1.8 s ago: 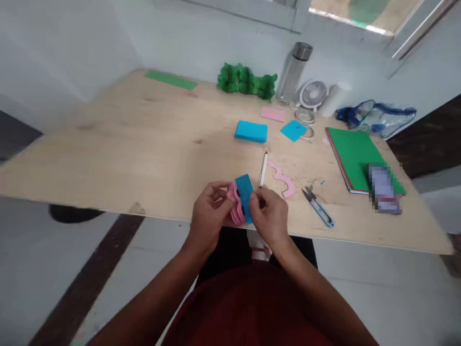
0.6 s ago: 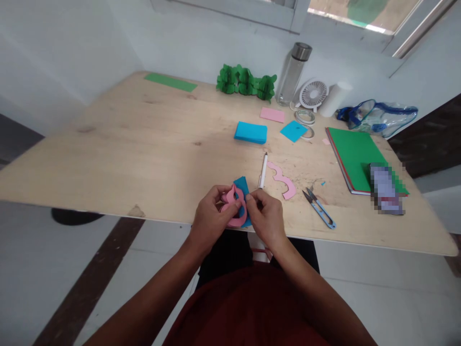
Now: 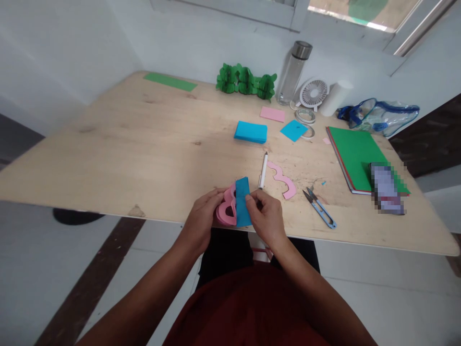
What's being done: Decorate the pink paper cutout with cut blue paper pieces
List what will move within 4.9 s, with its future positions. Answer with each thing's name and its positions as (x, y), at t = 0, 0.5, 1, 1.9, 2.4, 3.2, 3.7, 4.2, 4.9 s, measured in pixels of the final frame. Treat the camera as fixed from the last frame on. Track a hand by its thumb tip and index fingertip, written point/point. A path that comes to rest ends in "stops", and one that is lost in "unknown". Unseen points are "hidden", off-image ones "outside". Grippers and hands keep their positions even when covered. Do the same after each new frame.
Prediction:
left hand: (230, 194)/(237, 194) (231, 196)/(238, 195) (235, 195)/(238, 192) (242, 195)/(238, 196) (243, 196)/(241, 198) (238, 195)/(241, 197) (247, 203)/(242, 197) stops
right hand: (249, 199)/(246, 208) (249, 199)/(246, 208) (250, 199)/(247, 208) (250, 200)/(248, 211) (249, 200)/(248, 211) (250, 201)/(249, 212) (249, 200)/(249, 212) (250, 201)/(250, 214) (250, 200)/(253, 215)

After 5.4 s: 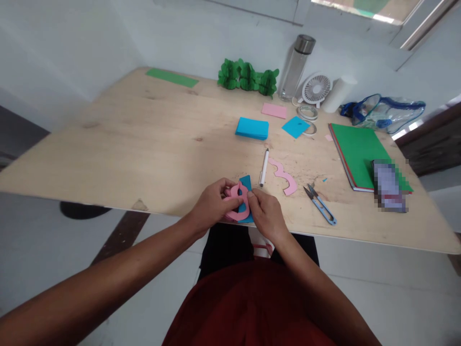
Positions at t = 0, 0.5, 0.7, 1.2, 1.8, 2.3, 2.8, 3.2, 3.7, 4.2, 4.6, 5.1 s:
layered pink paper cutout with blue paper piece: (240, 202) (240, 202) (240, 202) (241, 202) (242, 203) (240, 203) (239, 203) (237, 204) (237, 205) (235, 204) (234, 204) (231, 205)
left hand: (246, 201)/(242, 190) (246, 201)/(242, 191) (245, 200)/(243, 192) (234, 197)/(239, 192) (234, 186)/(233, 196) (230, 192)/(236, 191) (235, 187)/(238, 194) (235, 185)/(236, 194) (234, 185)/(235, 193) (235, 180)/(238, 186) (239, 183)/(239, 187) (237, 186)/(236, 187)

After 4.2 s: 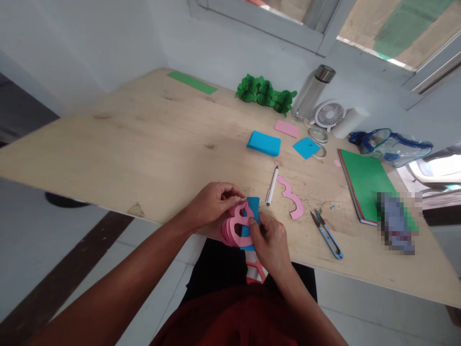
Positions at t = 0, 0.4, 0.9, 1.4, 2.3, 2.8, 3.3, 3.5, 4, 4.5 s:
layered pink paper cutout with blue paper piece: (241, 225) (241, 225) (237, 226) (237, 225) (241, 217) (254, 205) (253, 213) (252, 214) (250, 215) (248, 215)
left hand: (245, 199)/(246, 205) (249, 203)/(247, 206) (246, 206)/(245, 207) (241, 208)/(236, 208) (242, 201)/(237, 201) (250, 190)/(245, 190) (249, 201)/(243, 200) (248, 201)/(241, 202) stops
right hand: (254, 222)/(258, 236) (254, 221)/(259, 237) (250, 222)/(258, 237) (248, 220)/(256, 234) (251, 210)/(259, 223) (262, 198)/(272, 210) (258, 205)/(257, 209) (259, 205)/(254, 202) (261, 204)/(256, 214) (258, 211)/(251, 209)

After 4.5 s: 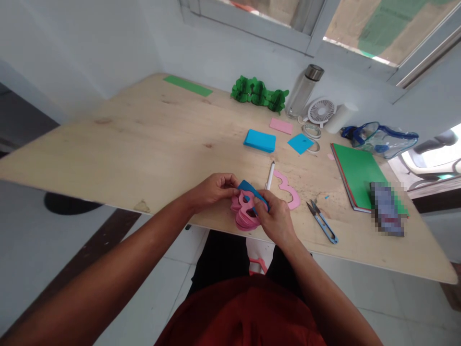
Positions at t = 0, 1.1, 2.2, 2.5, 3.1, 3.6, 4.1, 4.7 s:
left hand: (245, 192)/(240, 195) (242, 188)/(244, 192) (253, 203)/(250, 205) (250, 204)/(248, 205) (250, 204)/(248, 205) (250, 204)/(248, 205) (248, 199)/(245, 203) (245, 188)/(244, 198)
right hand: (256, 201)/(249, 200) (257, 203)/(247, 193) (252, 204)/(250, 191) (255, 206)/(251, 202) (258, 209)/(254, 218) (261, 210)/(253, 205) stops

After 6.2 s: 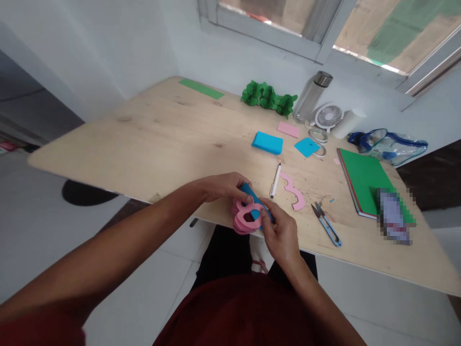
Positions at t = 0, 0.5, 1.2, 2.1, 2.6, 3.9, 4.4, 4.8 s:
layered pink paper cutout with blue paper piece: (249, 210) (248, 205) (247, 204) (239, 213) (240, 218) (252, 200) (255, 200) (265, 207)
blue-handled thread snips: (326, 224) (326, 224) (326, 224) (326, 224) (326, 224) (323, 220) (325, 219) (309, 223)
left hand: (256, 205)/(252, 204) (254, 201)/(252, 200) (249, 198)/(249, 194) (238, 207)/(242, 207) (239, 211)/(239, 214) (252, 197)/(246, 201) (259, 198)/(246, 206) (265, 205)/(256, 208)
right hand: (263, 212)/(256, 201) (263, 207)/(255, 196) (259, 207)/(258, 194) (253, 221)/(247, 207) (250, 227)/(241, 216) (323, 222)/(321, 210) (324, 223)/(322, 211) (309, 212)/(300, 207)

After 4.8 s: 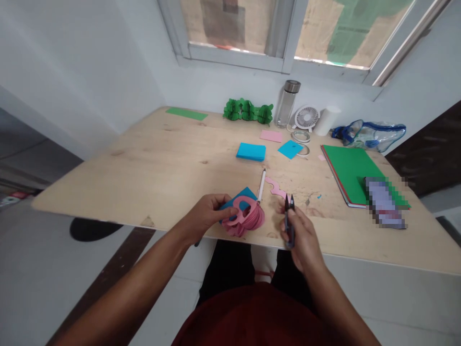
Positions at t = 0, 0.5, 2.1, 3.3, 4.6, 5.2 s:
layered pink paper cutout with blue paper piece: (243, 212) (249, 216) (252, 220) (253, 227) (254, 230) (254, 231)
blue-handled thread snips: (290, 221) (280, 219) (280, 219) (282, 222) (277, 227) (278, 230)
left hand: (242, 210)/(236, 214) (249, 216)/(248, 210) unknown
right hand: (288, 210)/(282, 207) (268, 217)/(265, 212) (268, 219)/(264, 213) (282, 227)/(273, 210) (277, 232)/(272, 212) (278, 233)/(273, 214)

